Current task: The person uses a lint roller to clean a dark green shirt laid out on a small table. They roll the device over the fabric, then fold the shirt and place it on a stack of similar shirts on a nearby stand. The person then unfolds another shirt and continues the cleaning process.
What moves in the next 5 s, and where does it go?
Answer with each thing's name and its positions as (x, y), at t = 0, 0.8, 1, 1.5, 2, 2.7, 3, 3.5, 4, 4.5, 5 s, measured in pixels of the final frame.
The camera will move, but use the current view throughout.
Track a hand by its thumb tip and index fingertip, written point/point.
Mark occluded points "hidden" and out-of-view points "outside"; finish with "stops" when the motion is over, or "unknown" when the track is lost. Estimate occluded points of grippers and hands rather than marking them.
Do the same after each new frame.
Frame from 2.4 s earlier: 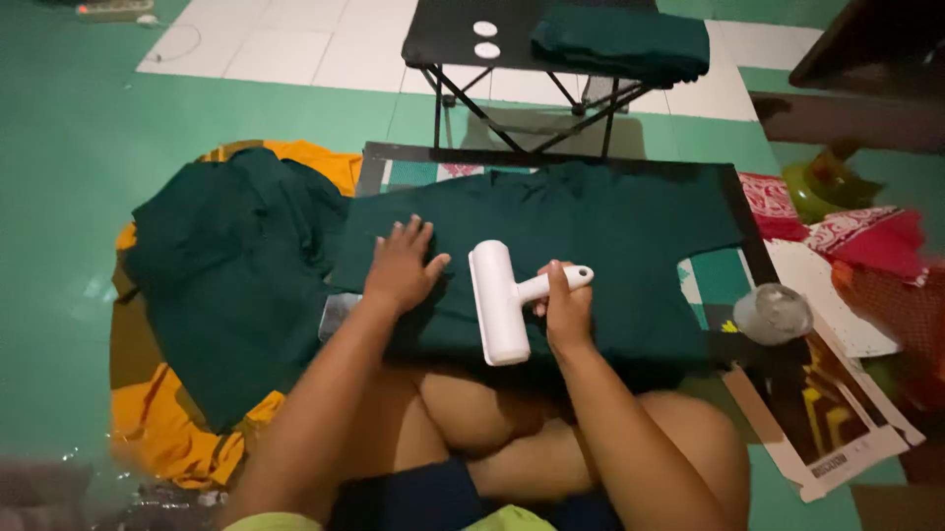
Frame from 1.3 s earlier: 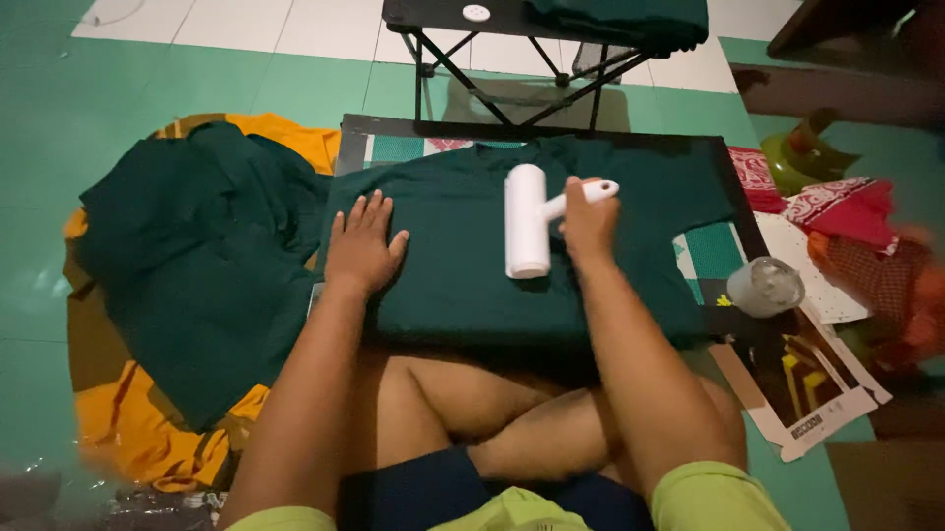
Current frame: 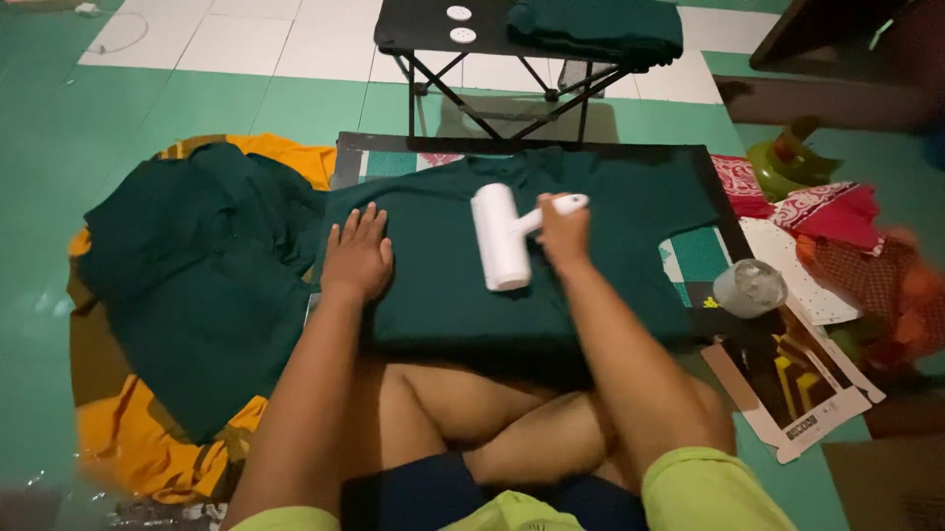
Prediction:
white lint roller: (511, 233) (556, 240) (511, 214) (498, 186) (473, 237) (472, 243) (547, 214) (483, 193) (476, 202) (465, 202) (508, 187)
right hand: (542, 200)/(545, 204) (591, 204)/(589, 211) (547, 181)/(547, 189) (518, 145)/(522, 156) (496, 195)/(501, 199) (497, 200)/(500, 205) (577, 171)/(578, 178) (506, 155)/(509, 164) (493, 160)/(496, 169) (488, 156)/(490, 164) (538, 141)/(540, 154)

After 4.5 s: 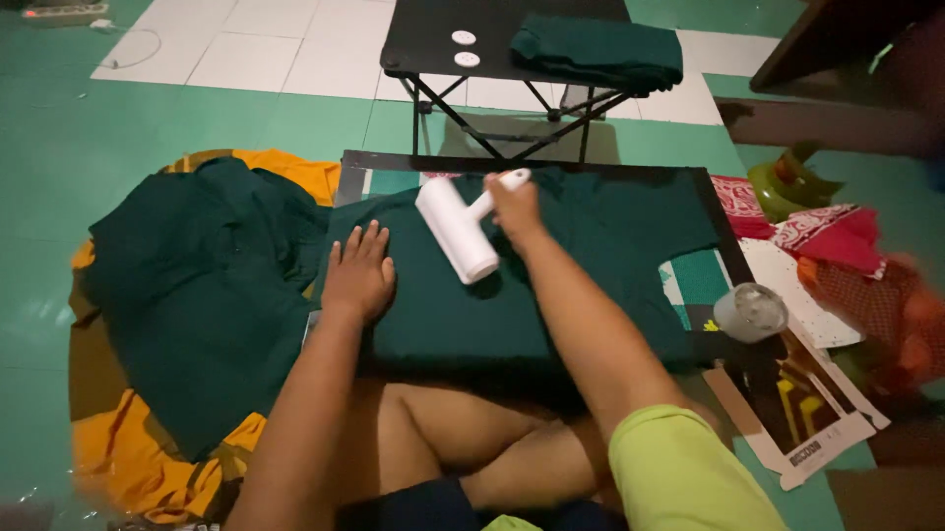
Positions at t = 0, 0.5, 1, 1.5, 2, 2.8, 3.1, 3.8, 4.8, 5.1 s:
white lint roller: (467, 224) (509, 210) (542, 229) (499, 268) (460, 291) (484, 291) (559, 265) (553, 261) (477, 287) (578, 261)
right hand: (489, 179)/(491, 187) (540, 166)/(541, 177) (566, 189)/(568, 196) (522, 227)/(527, 229) (481, 245)/(483, 253) (510, 250)/(513, 254) (588, 226)/(587, 233) (580, 224)/(582, 231) (500, 243)/(504, 250) (628, 232)/(620, 242)

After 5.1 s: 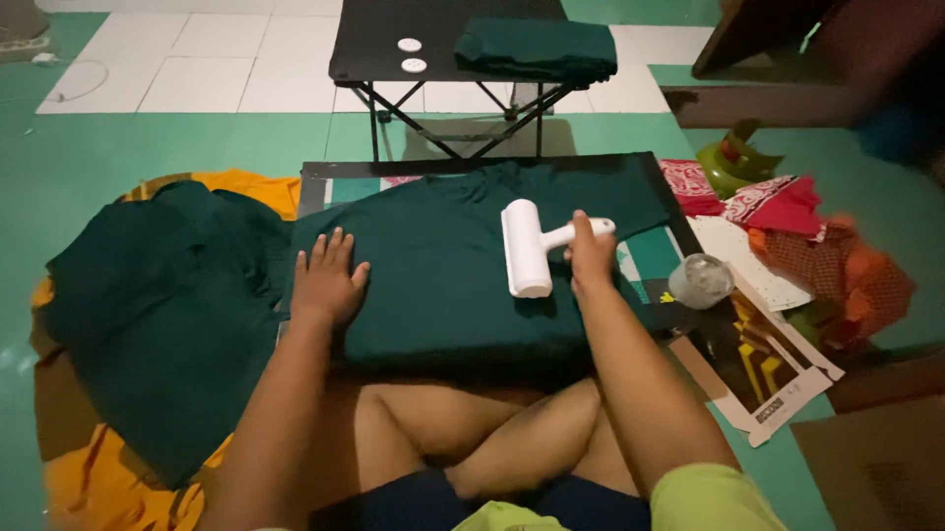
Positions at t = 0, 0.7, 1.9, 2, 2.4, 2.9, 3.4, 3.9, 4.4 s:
white lint roller: (536, 246) (544, 237) (558, 193) (559, 185) (468, 248) (475, 239) (361, 296) (381, 264) (454, 227)
dark green shirt: (475, 268) (475, 273) (503, 261) (505, 262) (514, 263) (512, 263) (504, 264) stops
left hand: (365, 264)/(348, 241) (373, 275)/(348, 251) (471, 267)/(465, 238) (473, 266)/(461, 233) (371, 300)/(335, 273) (353, 326)/(306, 295) (355, 359)/(293, 302) stops
right hand: (579, 214)/(573, 224) (576, 197)/(565, 209) (595, 151)/(582, 165) (606, 148)/(589, 161) (505, 209)/(492, 222) (517, 198)/(501, 212) (375, 244)/(382, 253) (399, 214)/(401, 219) (466, 182)/(471, 190)

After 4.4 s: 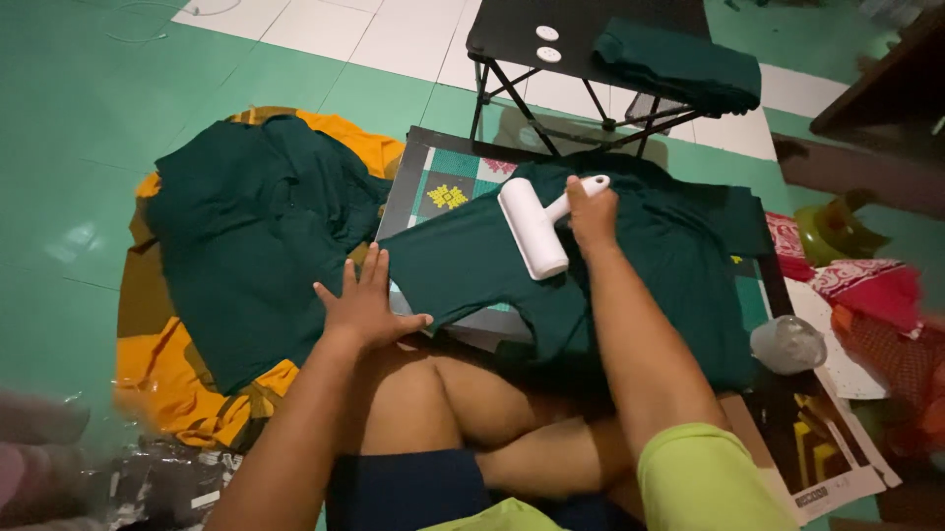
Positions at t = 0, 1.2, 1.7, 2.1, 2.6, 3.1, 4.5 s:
white lint roller: (543, 223) (453, 259) (465, 247) (526, 237) (462, 261) (449, 264) (472, 258)
dark green shirt: (594, 273) (601, 278) (605, 276) (608, 276) (607, 279) (611, 281) (604, 276)
right hand: (569, 182)/(570, 191) (477, 212)/(481, 222) (494, 203)/(494, 213) (552, 197)/(555, 206) (488, 217)/(493, 228) (471, 215)/(475, 230) (500, 212)/(501, 224)

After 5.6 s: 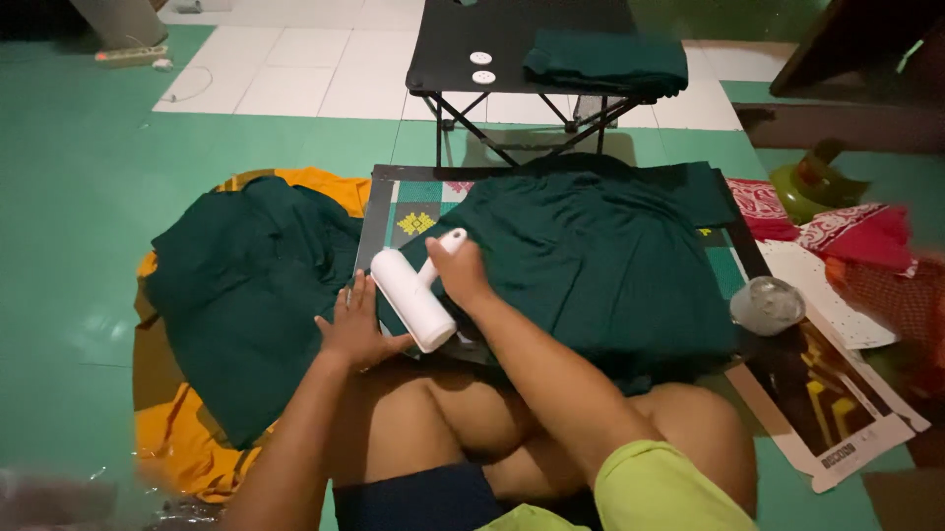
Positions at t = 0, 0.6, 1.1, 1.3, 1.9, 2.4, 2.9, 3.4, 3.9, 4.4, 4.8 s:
white lint roller: (419, 292) (422, 276) (544, 222) (596, 222) (627, 268) (610, 273) (613, 270) (620, 269) (641, 270) (652, 242) (663, 240)
dark green shirt: (573, 270) (573, 271) (567, 268) (559, 269) (555, 269) (551, 267) (546, 269) (553, 264) (546, 270) (422, 319) (446, 313)
left hand: (416, 338)/(371, 280) (419, 338)/(371, 281) (420, 337)/(373, 279) (422, 339)/(372, 278) (417, 341)/(368, 279) (418, 329)/(371, 279) (451, 290)/(426, 257) (513, 281)/(490, 256) (463, 238)/(449, 235) (280, 370)/(284, 344) (505, 363)/(502, 372)
right hand: (432, 245)/(440, 261) (438, 232)/(440, 241) (575, 187)/(576, 200) (648, 225)/(643, 237) (650, 287)/(644, 278) (642, 315)/(640, 274) (636, 315)/(636, 278) (642, 314)/(641, 279) (658, 316)/(661, 282) (670, 280)/(683, 251) (548, 385)/(527, 342)

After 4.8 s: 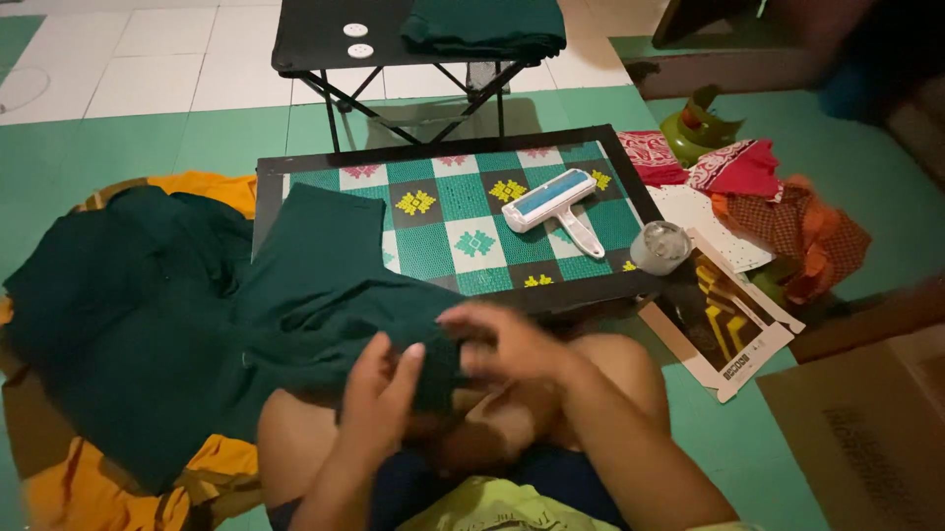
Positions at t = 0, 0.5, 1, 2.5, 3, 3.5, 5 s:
white lint roller: (554, 205) (554, 205) (554, 205) (554, 205) (554, 205) (551, 197) (418, 286)
dark green shirt: (347, 310) (372, 325) (429, 328) (391, 294) (437, 290) stops
left hand: (417, 349)/(416, 358) (369, 359)/(351, 318) (384, 399)/(363, 355) (190, 245)/(183, 239) (299, 257)/(293, 260) stops
right hand: (461, 362)/(440, 322) (497, 351)/(479, 332) (563, 302)/(547, 289) (558, 203)/(561, 218) (577, 213)/(597, 191) (560, 223)/(568, 221) (520, 231)/(526, 221)

